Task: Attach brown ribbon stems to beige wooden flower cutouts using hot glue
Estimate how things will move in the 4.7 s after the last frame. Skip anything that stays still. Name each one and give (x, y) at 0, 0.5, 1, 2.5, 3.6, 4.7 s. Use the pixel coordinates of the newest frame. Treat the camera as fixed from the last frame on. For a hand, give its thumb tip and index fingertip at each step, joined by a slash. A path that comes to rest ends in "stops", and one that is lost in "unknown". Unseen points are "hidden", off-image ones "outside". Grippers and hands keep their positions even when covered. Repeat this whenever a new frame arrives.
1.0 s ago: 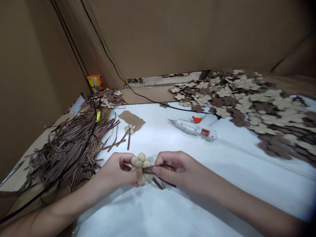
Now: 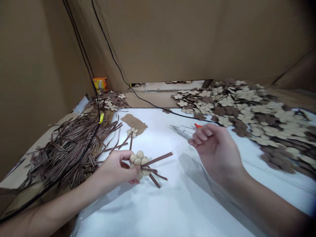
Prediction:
beige flower with brown ribbon stems: (140, 164) (123, 141) (135, 155) (143, 170) (144, 162) (148, 165)
left hand: (145, 171)/(137, 170) (126, 143)/(123, 148) (137, 156)/(132, 161) (143, 180)/(139, 179) (148, 164)/(145, 170) (152, 169)/(148, 175)

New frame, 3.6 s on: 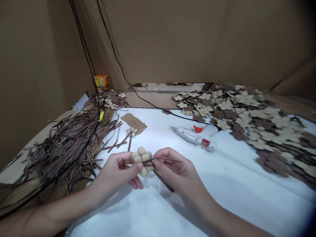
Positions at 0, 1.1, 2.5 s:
beige flower with brown ribbon stems: (143, 161) (147, 164) (141, 171)
left hand: (147, 164)/(144, 169) (151, 168)/(147, 174) (140, 169)/(145, 175)
right hand: (153, 159)/(153, 160) (160, 151)/(159, 157) (156, 173)/(153, 174)

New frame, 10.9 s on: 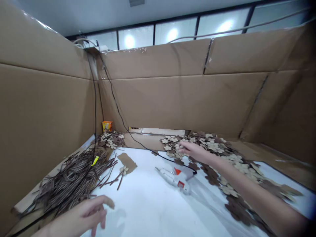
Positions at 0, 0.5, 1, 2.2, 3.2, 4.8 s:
white hot glue gun: (176, 180) (176, 180) (176, 180) (165, 205) (165, 208) (164, 195)
beige flower cutout: (183, 150) (138, 190) (137, 187) stops
beige flower cutout: hidden (133, 195) (135, 192) (128, 189) (125, 193) (125, 193)
left hand: (108, 210)/(113, 211) (104, 186)/(108, 188) (124, 193)/(129, 194) (119, 205)/(130, 196) (123, 197)/(135, 185) (124, 196)/(134, 188)
right hand: (176, 151)/(176, 153) (133, 185)/(130, 174) (198, 179)/(176, 164) (167, 204)/(159, 195) (162, 203)/(161, 202) (160, 198)/(163, 203)

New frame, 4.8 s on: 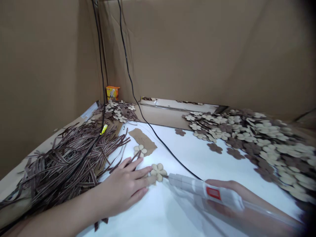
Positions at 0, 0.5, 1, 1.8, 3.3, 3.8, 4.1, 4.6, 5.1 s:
white hot glue gun: (205, 192) (197, 202) (188, 214) (189, 221) (198, 203) (223, 184) (235, 175) (223, 178) (234, 182)
brown ribbon strip: hidden hidden hidden hidden hidden hidden hidden (95, 98) (175, 158)
left hand: (147, 189)/(160, 178) (138, 191)/(150, 188) (127, 197)/(143, 191) (127, 197)/(142, 190) (126, 199)/(144, 192) (111, 157)/(120, 153) (103, 160)/(101, 156) (95, 93)/(97, 100) (161, 142)/(162, 145)

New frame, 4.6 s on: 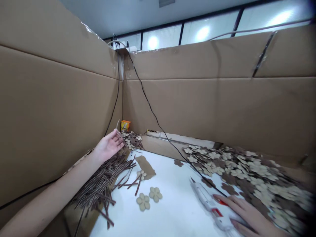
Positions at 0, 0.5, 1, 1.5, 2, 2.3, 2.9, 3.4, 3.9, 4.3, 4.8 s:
brown ribbon strip: (120, 134) (157, 169) (175, 189) (160, 183) (156, 188) (154, 195) (153, 193) (153, 197) (154, 199) (153, 198) (152, 190)
left hand: (120, 131)/(121, 135) (151, 161)/(152, 162) (153, 190)/(159, 176) (159, 183)/(158, 188) (157, 188)/(157, 196) (158, 194)/(155, 204) (158, 191)/(154, 202) (155, 191)/(154, 203) (156, 195)/(156, 204) (155, 194)/(155, 203) (150, 182)/(154, 186)
right hand: (233, 208)/(221, 200) (161, 178)/(159, 174) (167, 181)/(165, 172) (156, 177)/(156, 177) (153, 176)/(155, 183) (150, 178)/(152, 188) (150, 178)/(152, 189) (153, 176)/(149, 183) (153, 180)/(153, 187) (153, 182)/(155, 189) (154, 179)/(155, 185)

